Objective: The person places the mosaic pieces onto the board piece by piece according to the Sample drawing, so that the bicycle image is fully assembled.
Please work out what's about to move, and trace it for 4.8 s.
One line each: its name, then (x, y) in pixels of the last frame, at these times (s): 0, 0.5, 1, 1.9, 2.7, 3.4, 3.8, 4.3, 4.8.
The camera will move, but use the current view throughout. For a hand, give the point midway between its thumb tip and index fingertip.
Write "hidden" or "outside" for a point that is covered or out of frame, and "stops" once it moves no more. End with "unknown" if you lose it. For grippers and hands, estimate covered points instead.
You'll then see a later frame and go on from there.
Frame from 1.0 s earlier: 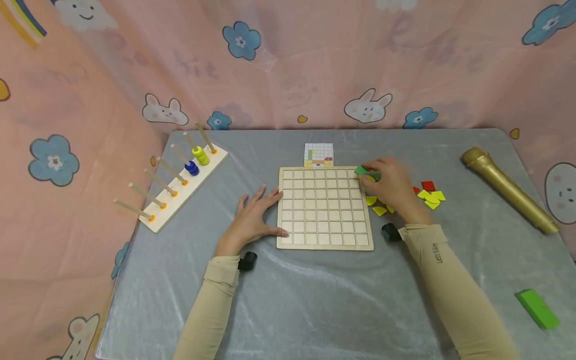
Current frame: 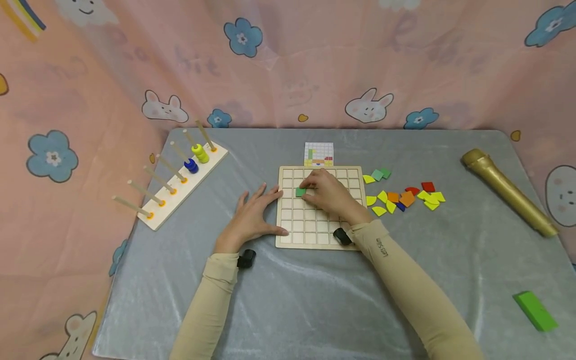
green square tile: (378, 175) (378, 175) (378, 175) (378, 175) (377, 176) (337, 179) (308, 194) (298, 202) (297, 204)
right hand: (309, 193) (306, 193) (337, 182) (385, 177) (385, 178) (345, 175) (316, 192) (305, 200) (305, 203)

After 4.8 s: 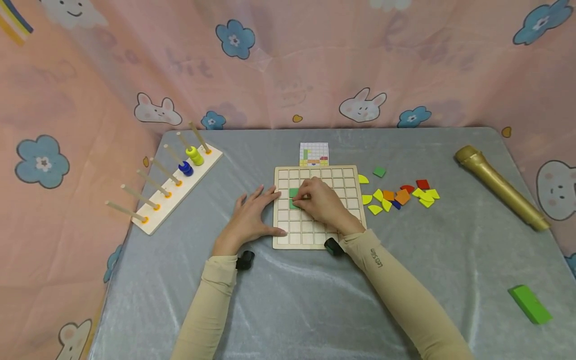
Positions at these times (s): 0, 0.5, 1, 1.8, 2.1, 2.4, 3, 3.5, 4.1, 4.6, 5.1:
green square tile: (380, 172) (380, 172) (380, 172) (380, 172) (379, 172) (361, 168) (320, 189) (297, 213) stops
right hand: (301, 203) (319, 190) (360, 177) (386, 171) (385, 172) (369, 169) (327, 189) (305, 210) (302, 213) (305, 210) (344, 179)

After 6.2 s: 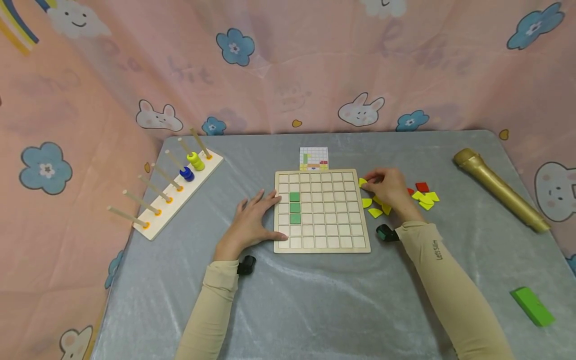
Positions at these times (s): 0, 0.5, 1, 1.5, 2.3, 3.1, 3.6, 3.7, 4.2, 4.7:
yellow quarter-circle tile: (363, 182) (340, 181) (309, 194) (306, 197) stops
yellow quarter-circle tile: (366, 203) (366, 203) (366, 203) (366, 203) (366, 203) (367, 201) (368, 200) (366, 196) (328, 201) (289, 230)
right hand: (371, 182) (350, 180) (317, 192) (314, 195) (318, 195) (363, 196) (370, 201) (368, 197) (331, 204) (296, 228)

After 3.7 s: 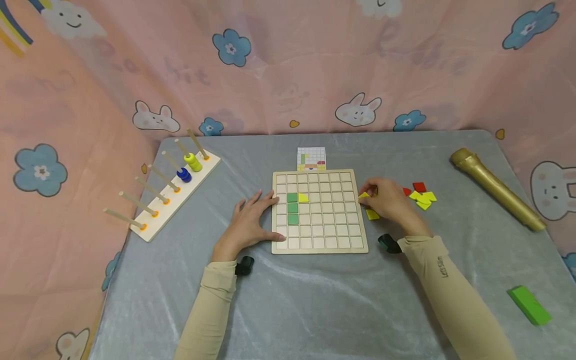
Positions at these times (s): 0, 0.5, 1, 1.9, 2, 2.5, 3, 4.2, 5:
yellow quarter-circle tile: (364, 196) (325, 201) (287, 231) (281, 233) stops
yellow quarter-circle tile: (375, 199) (375, 199) (375, 199) (375, 199) (375, 199) (375, 199) hidden (325, 205) (292, 231)
right hand: (365, 197) (328, 204) (294, 228) (287, 230) (287, 230) (317, 204) (375, 193) (333, 206) (299, 227)

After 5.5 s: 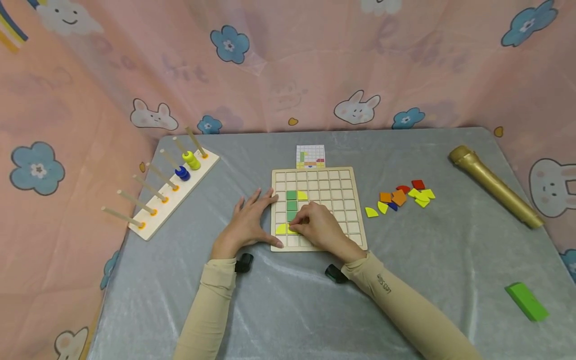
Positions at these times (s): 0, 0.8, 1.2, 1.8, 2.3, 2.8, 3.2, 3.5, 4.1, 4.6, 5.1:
yellow quarter-circle tile: (371, 212) (370, 211) (370, 210) (366, 205) (322, 225) (295, 239) stops
right hand: (298, 227) (348, 207) (372, 208) (366, 207) (327, 227) (303, 237) (299, 238) (299, 239) (332, 213) (385, 204) (388, 207)

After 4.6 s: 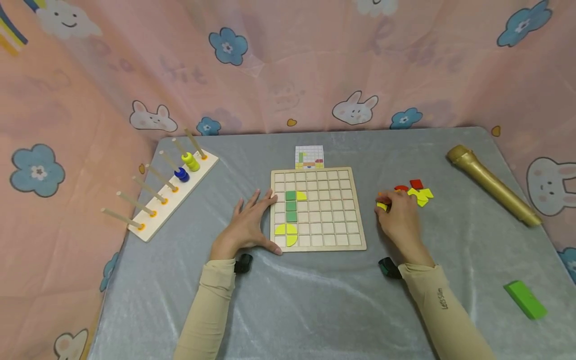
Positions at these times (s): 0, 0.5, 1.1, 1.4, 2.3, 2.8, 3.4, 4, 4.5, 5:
yellow quarter-circle tile: (382, 206) (383, 208) (371, 205) (320, 217) (281, 241) stops
orange square tile: (384, 197) (384, 197) (384, 197) (384, 197) (384, 197) (384, 197) (385, 197) (385, 198) (374, 191) (324, 208)
right hand: (383, 204) (386, 207) (373, 206) (328, 214) (289, 239) (293, 235) (357, 195) (388, 196) (377, 192) (331, 209)

